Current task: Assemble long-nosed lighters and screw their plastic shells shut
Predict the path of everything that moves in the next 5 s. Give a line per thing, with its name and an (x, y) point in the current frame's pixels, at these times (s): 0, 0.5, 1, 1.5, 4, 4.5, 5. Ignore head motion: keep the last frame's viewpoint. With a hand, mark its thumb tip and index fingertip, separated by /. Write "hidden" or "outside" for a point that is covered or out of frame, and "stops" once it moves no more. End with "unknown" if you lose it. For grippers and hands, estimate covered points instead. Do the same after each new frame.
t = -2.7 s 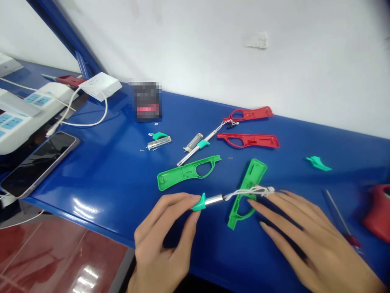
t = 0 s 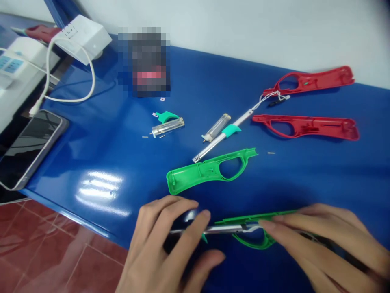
metal nozzle tube with teal collar and wires: (213, 230) (205, 244) (216, 266) (217, 267) (188, 218) (186, 219) (191, 220)
left hand: (204, 233)/(211, 218) (199, 246)/(232, 236) (233, 270)/(250, 252) (248, 282)/(252, 266) (181, 227)/(216, 219) (173, 228)/(211, 217) (180, 227)/(213, 215)

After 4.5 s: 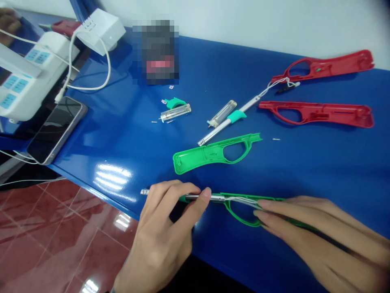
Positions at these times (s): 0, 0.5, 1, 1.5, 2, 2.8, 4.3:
left hand: (177, 204)/(212, 195) (184, 203)/(215, 193) (190, 203)/(218, 194) (237, 214)/(262, 214) (247, 213)/(265, 214) (241, 216)/(266, 214) (235, 203)/(251, 199)

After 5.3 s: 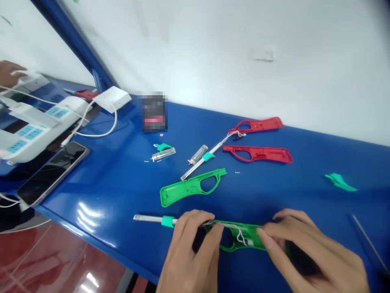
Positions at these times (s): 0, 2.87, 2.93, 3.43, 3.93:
green plastic lighter shell half: (245, 235) (270, 236) stops
clear plastic fuel tank: (199, 155) (318, 251) (317, 249) (312, 239) (318, 236)
left hand: (205, 234)/(222, 227) (287, 208)/(265, 206) (287, 206)/(269, 201) (285, 202)/(275, 210) (308, 212)/(306, 228)
right hand: (266, 234)/(265, 238) (297, 252)/(282, 240) (293, 249)/(282, 238) (297, 241)/(294, 233) (309, 239)/(313, 234)

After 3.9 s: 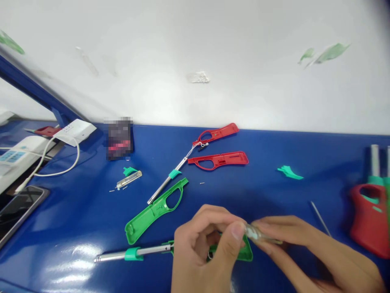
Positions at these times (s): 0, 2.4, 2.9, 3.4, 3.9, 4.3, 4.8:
green plastic lighter shell half: (214, 250) (214, 250) (212, 248) (206, 248) stops
clear plastic fuel tank: (264, 237) (262, 241) (247, 249) (236, 246) (237, 244) stops
right hand: (262, 241)/(261, 235) (263, 238)/(260, 233) (246, 254)/(239, 243) (234, 251)/(227, 242) (234, 248)/(226, 238) (237, 250)/(227, 239) (241, 252)/(231, 240)

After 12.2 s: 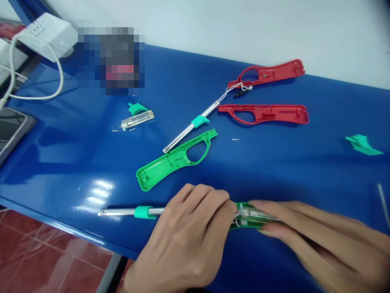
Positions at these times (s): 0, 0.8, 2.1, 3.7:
green plastic lighter shell half: (239, 216) (241, 219) (242, 217) (236, 234)
metal nozzle tube with teal collar and wires: (148, 212) (147, 214) (149, 213) (134, 224)
clear plastic fuel tank: hidden (270, 217) (265, 211) (261, 204)
left hand: (218, 210)/(233, 211) (233, 224)/(239, 209) (237, 221)/(242, 207) (192, 204)/(213, 197)

